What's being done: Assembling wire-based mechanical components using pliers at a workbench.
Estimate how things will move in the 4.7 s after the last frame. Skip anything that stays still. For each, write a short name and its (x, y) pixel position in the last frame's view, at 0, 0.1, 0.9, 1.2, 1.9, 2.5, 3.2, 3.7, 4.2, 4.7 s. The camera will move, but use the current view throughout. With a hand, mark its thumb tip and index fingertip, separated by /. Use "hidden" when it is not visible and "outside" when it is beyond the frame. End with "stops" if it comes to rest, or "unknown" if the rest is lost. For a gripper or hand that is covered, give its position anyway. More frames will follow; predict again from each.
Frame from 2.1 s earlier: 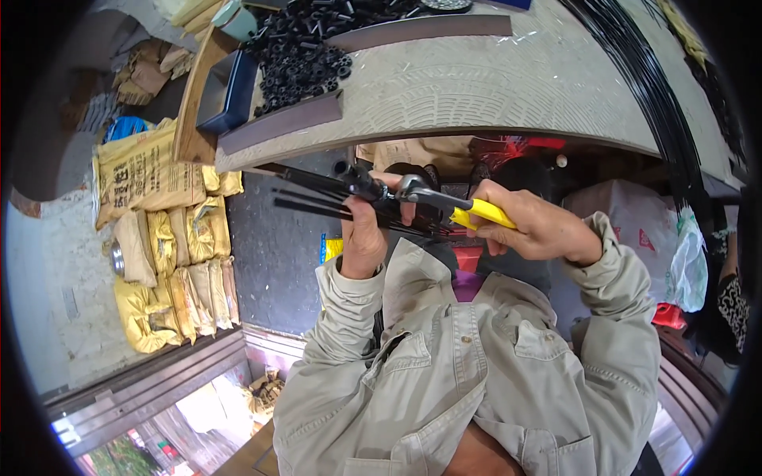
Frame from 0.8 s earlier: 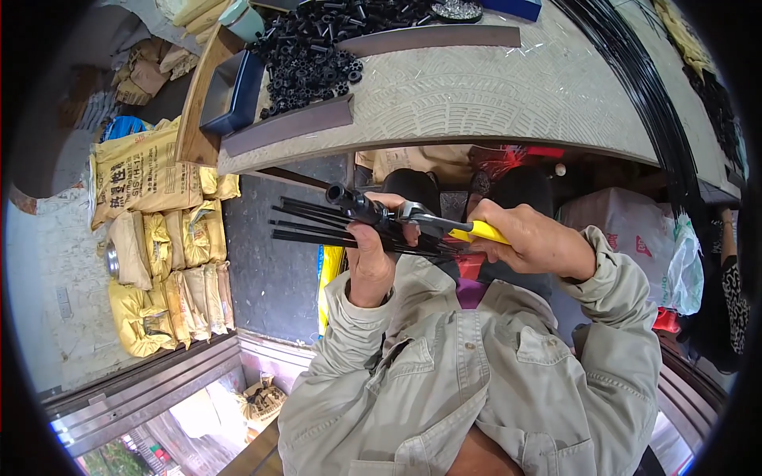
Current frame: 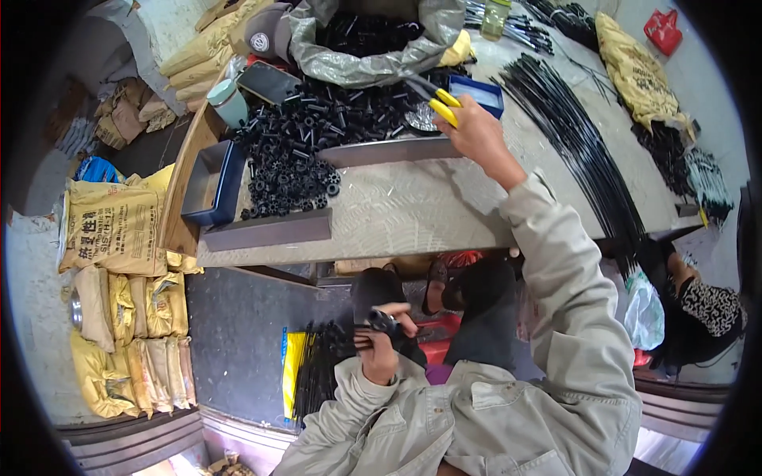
yellow-handled pliers: (438, 100) (419, 96) (419, 96) (420, 96) (467, 289) (497, 312) (461, 328) (469, 327) (460, 324) (456, 328)
wired black umbrella rib assembly: (376, 326) (382, 332) (364, 325) (367, 324) (412, 331) (415, 344) (380, 347) (376, 351) (363, 346) (371, 344)
left hand: (370, 330)/(402, 305) (378, 334)/(408, 310) (368, 329)/(395, 304) (363, 324)/(393, 303) (414, 343)/(432, 312) (426, 351)/(430, 317) (386, 357)/(411, 321) (381, 358)/(395, 315) (362, 355)/(388, 312) (378, 351)/(392, 312)
right hand: (441, 123)/(450, 120) (432, 117)/(437, 113) (429, 114)/(435, 104) (432, 116)/(437, 107) (441, 326)/(436, 317) (435, 338)/(436, 328) (483, 314)/(460, 289) (489, 329)/(467, 305) (469, 320)/(447, 295) (478, 333)/(463, 318)

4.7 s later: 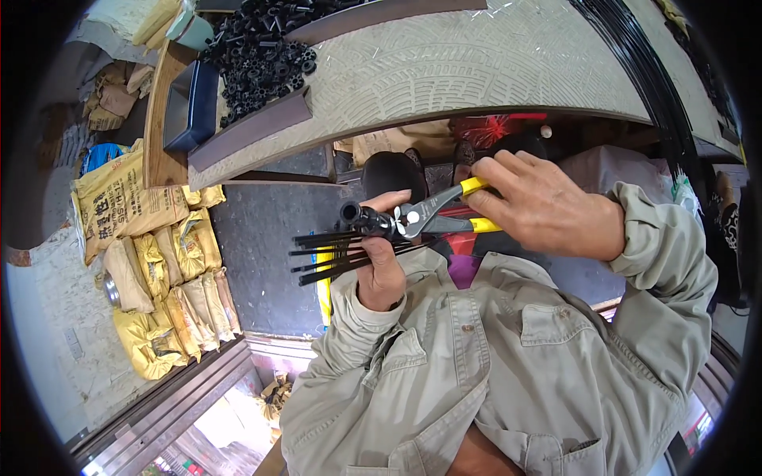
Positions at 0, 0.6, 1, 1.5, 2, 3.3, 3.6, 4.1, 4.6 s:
yellow-handled pliers: (464, 207) (478, 214) (481, 208) (499, 209) (492, 212) (493, 47) stops
wired black umbrella rib assembly: (364, 236) (373, 239) (364, 224) (382, 232) (383, 232) (442, 213) (440, 194) (391, 278) (377, 242)
left hand: (367, 243)/(392, 194) (379, 253)/(414, 208) (357, 234)/(411, 194) (380, 246)/(423, 200) (391, 245)/(422, 196) (452, 224)/(440, 202) (448, 201)/(433, 183) (390, 301)/(400, 277) (384, 255)/(387, 226)
right hand: (503, 218)/(482, 197) (525, 232)/(497, 227) (521, 225)/(494, 222) (536, 224)/(510, 223) (526, 227)/(502, 216) (426, 235)/(419, 194) (443, 205)/(442, 159) (429, 275)/(419, 264) (306, 78)/(293, 82)

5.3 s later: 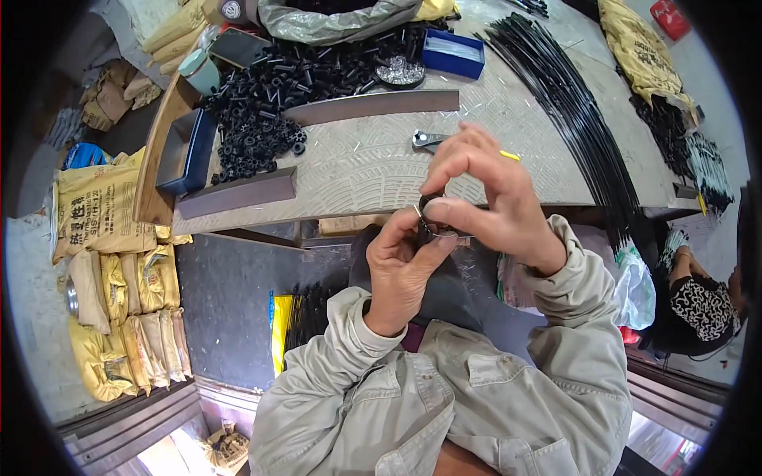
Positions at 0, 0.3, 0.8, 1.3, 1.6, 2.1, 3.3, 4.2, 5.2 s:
wired black umbrella rib assembly: (429, 231) (435, 228) (440, 224) (436, 235) (426, 263) (381, 290) (351, 321) (350, 318) (340, 321)
black plastic notched hub: (432, 207) (451, 210) (444, 204) (440, 217) (423, 247) (371, 274) (346, 316) (348, 314) (336, 320)
left hand: (449, 240)/(436, 218) (457, 235)/(444, 219) (441, 235)/(434, 211) (439, 241)/(423, 205) (421, 269)/(411, 237) (367, 293)/(355, 268) (339, 333)/(343, 301) (350, 327)/(341, 304) (361, 331)/(344, 299)
right hand: (432, 212)/(436, 194) (451, 224)/(458, 204) (458, 218)/(454, 197) (448, 235)/(451, 210) (436, 268)/(415, 213) (380, 296)/(403, 280) (373, 324)/(370, 304) (362, 322)/(371, 300) (364, 303)/(359, 295)

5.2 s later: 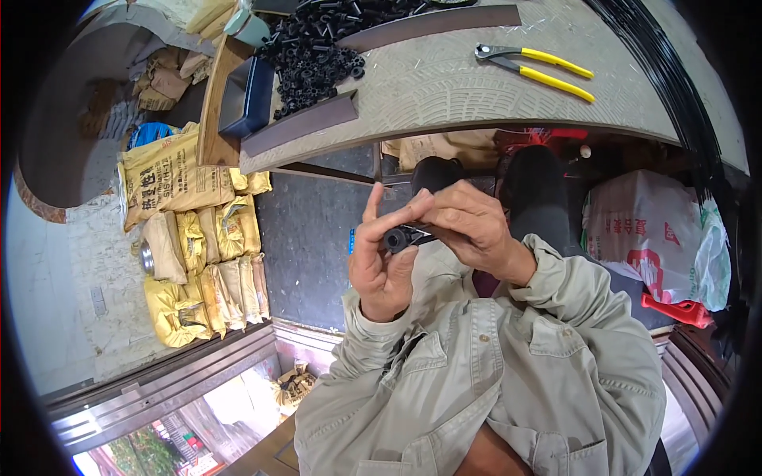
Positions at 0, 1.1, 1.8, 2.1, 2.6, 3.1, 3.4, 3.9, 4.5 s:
yellow-handled pliers: (530, 65) (526, 56) (490, 184) (514, 230) (520, 213) (522, 248) (532, 265) (510, 215) outside
wired black umbrella rib assembly: (400, 240) (409, 219) (410, 217) (429, 244) (444, 247) (448, 254) (455, 260) (441, 228) (421, 210)
black plastic notched hub: (395, 239) (404, 212) (405, 209) (426, 238) (441, 244) (445, 252) (452, 258) (438, 224) (418, 206)
left hand: (418, 248)/(403, 213) (393, 229)/(434, 199) (393, 225)/(429, 195) (449, 270)/(450, 190) (487, 274)/(473, 207) (480, 289)/(483, 223) (472, 302)/(494, 237) (430, 244)/(463, 196) (412, 217)/(444, 185)
right hand: (431, 225)/(423, 213) (540, 72)/(546, 57) (516, 164)/(496, 151) (549, 274)/(548, 225) (559, 206)/(545, 186) (557, 282)/(535, 220) (572, 295)/(539, 265) (527, 224)/(535, 186) (475, 18)/(476, 12)

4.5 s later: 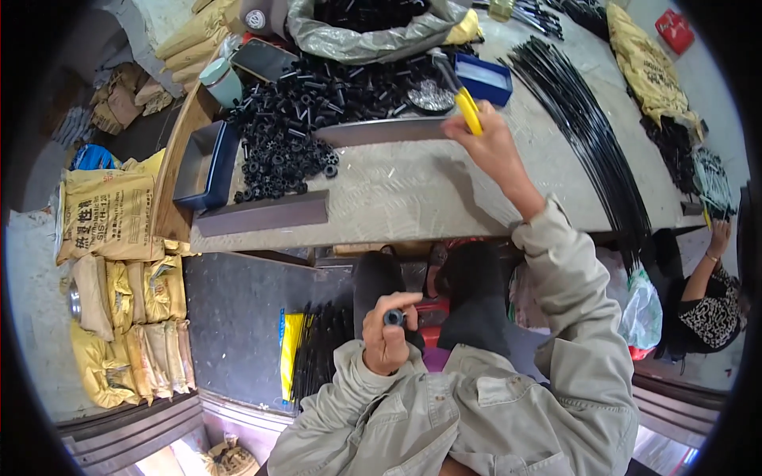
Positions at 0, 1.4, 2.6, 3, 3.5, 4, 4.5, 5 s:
yellow-handled pliers: (462, 98) (501, 264) (479, 309) (463, 308) (462, 307) (474, 328) (480, 328) (524, 159)
wired black umbrella rib assembly: (395, 321) (439, 336) (371, 340) (385, 337) (382, 341) (386, 347) (399, 346) (211, 408)
black plastic notched hub: (393, 318) (438, 332) (366, 335) (383, 333) (381, 338) (383, 344) (397, 343) outside
left hand: (394, 331)/(412, 295) (433, 346)/(451, 317) (352, 355)/(394, 317) (374, 356)/(404, 312) (380, 359)/(396, 304) (370, 365)/(407, 325) (387, 364)/(418, 330) outside
right hand: (453, 130)/(454, 122) (454, 335)/(454, 319) (486, 309)/(479, 300) (491, 305)/(466, 276) (501, 315)/(484, 295) (504, 355)/(491, 343) (522, 349)/(499, 339) (527, 167)/(527, 150)

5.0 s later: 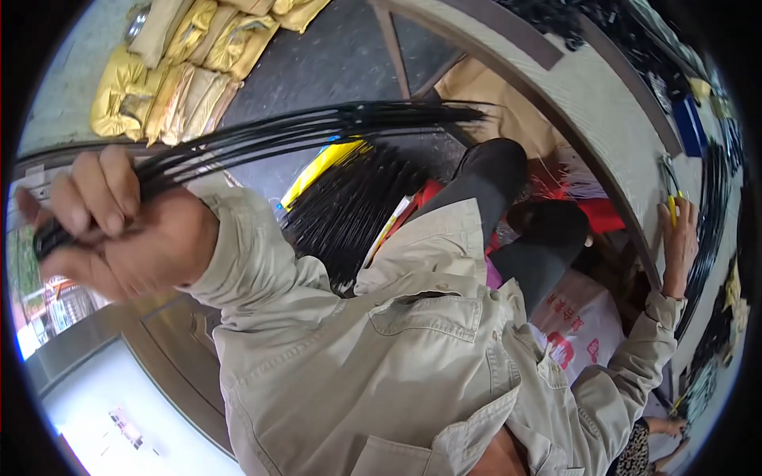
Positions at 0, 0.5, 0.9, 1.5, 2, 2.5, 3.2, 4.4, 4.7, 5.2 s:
bunch of loose black umbrella ribs: hidden hidden hidden (689, 230) (723, 274) hidden hidden hidden hidden hidden
single black umbrella rib: hidden hidden hidden hidden hidden hidden hidden hidden (701, 244) (716, 267)
right hand: (670, 207)/(679, 197) (683, 240)/(692, 238) (690, 228)/(698, 234) (685, 231)/(692, 228) (725, 244)/(723, 257) unknown

